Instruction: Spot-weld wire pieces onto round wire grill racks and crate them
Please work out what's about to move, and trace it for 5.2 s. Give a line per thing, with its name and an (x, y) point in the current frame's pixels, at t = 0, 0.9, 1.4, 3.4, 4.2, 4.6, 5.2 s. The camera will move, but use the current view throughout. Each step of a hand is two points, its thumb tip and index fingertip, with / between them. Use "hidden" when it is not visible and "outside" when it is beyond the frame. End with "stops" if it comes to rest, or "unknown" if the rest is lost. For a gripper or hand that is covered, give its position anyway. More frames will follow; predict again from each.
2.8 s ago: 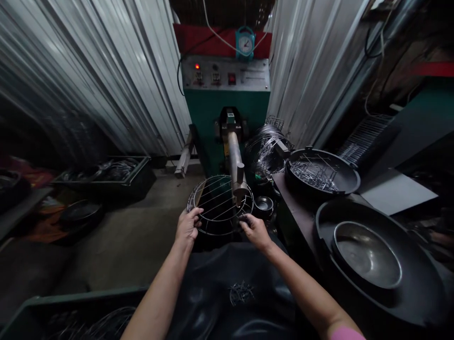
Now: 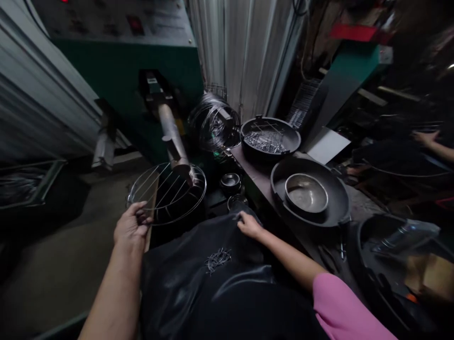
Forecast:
right hand: (240, 223)/(235, 220) (193, 198)/(193, 199) (197, 193)/(196, 194) unknown

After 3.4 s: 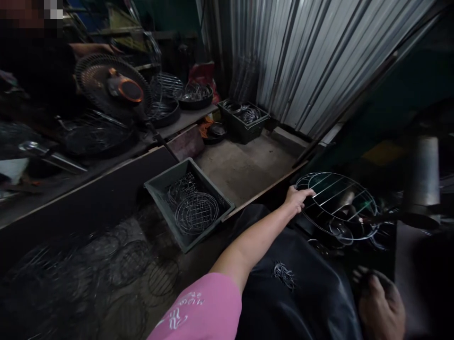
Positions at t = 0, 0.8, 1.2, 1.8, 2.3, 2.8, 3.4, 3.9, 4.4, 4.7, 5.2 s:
round wire grill rack: (336, 206) (333, 208) (343, 210) (340, 206) (341, 207) (341, 209) (342, 213) (339, 213) (338, 215) (332, 219) (335, 230)
left hand: (316, 193)/(302, 185) (317, 199)/(306, 194) (320, 202)/(306, 198) (321, 200)/(308, 195) (322, 200)/(308, 195) (322, 198)/(309, 196) (325, 200)/(311, 199) (341, 203)/(336, 188) (341, 209)/(337, 198) (331, 221)/(327, 211) (325, 234)/(320, 219)

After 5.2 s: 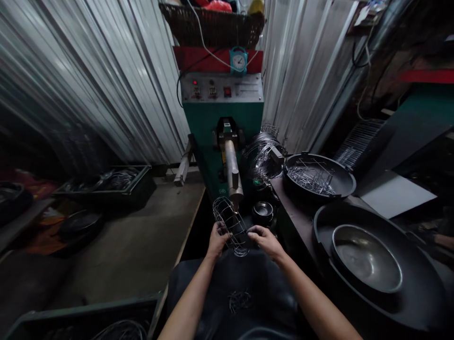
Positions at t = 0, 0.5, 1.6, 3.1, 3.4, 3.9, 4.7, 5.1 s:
right hand: (248, 234)/(248, 235) (245, 221)/(244, 223) (247, 226)/(245, 227) (245, 224)/(245, 226) (251, 228)/(249, 226) (253, 242)/(252, 241) (248, 228)/(248, 230) (249, 234)/(248, 233)

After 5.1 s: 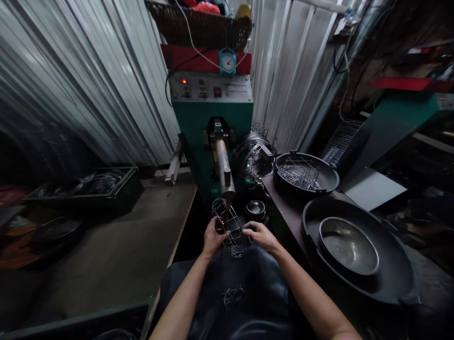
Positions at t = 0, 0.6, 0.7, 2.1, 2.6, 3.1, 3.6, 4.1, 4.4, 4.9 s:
left hand: (229, 230)/(220, 217) (229, 222)/(219, 214) (229, 222)/(220, 214) (225, 221)/(221, 217) (225, 223)/(221, 219) (223, 222)/(223, 222) (224, 223)/(225, 226) (220, 219)/(225, 222) (220, 219)/(224, 222) (230, 235)/(228, 224)
right hand: (242, 229)/(241, 229) (234, 210)/(233, 212) (237, 216)/(236, 217) (241, 220)/(240, 219) (244, 223)/(243, 223) (241, 222)/(240, 223) (241, 226)/(242, 228) (238, 219)/(238, 221) (240, 221)/(239, 221) (243, 230)/(243, 232)

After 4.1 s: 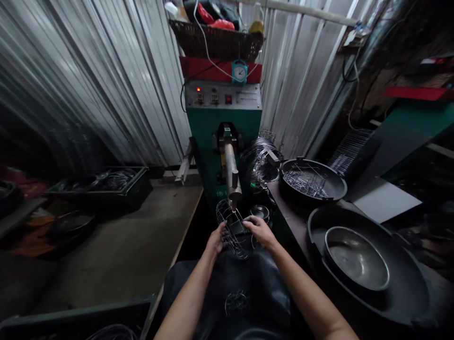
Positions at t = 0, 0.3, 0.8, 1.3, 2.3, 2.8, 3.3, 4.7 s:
left hand: (225, 222)/(228, 225) (224, 221)/(228, 225) (234, 239)/(232, 227) stops
right hand: (242, 222)/(242, 224) (244, 224)/(243, 225) (246, 234)/(246, 236) (244, 232)/(244, 232) (244, 230)/(245, 232) (244, 228)/(244, 228) (244, 230)/(244, 230) (242, 222)/(241, 223)

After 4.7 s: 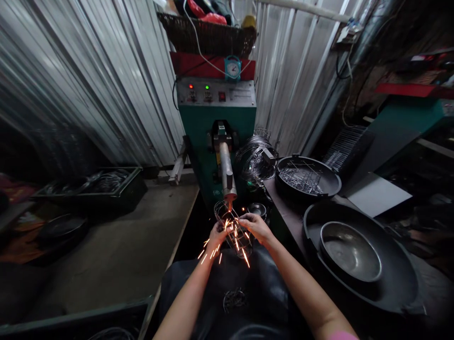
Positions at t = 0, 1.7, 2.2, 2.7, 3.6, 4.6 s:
left hand: (231, 227)/(225, 221) (188, 253)/(193, 240) unknown

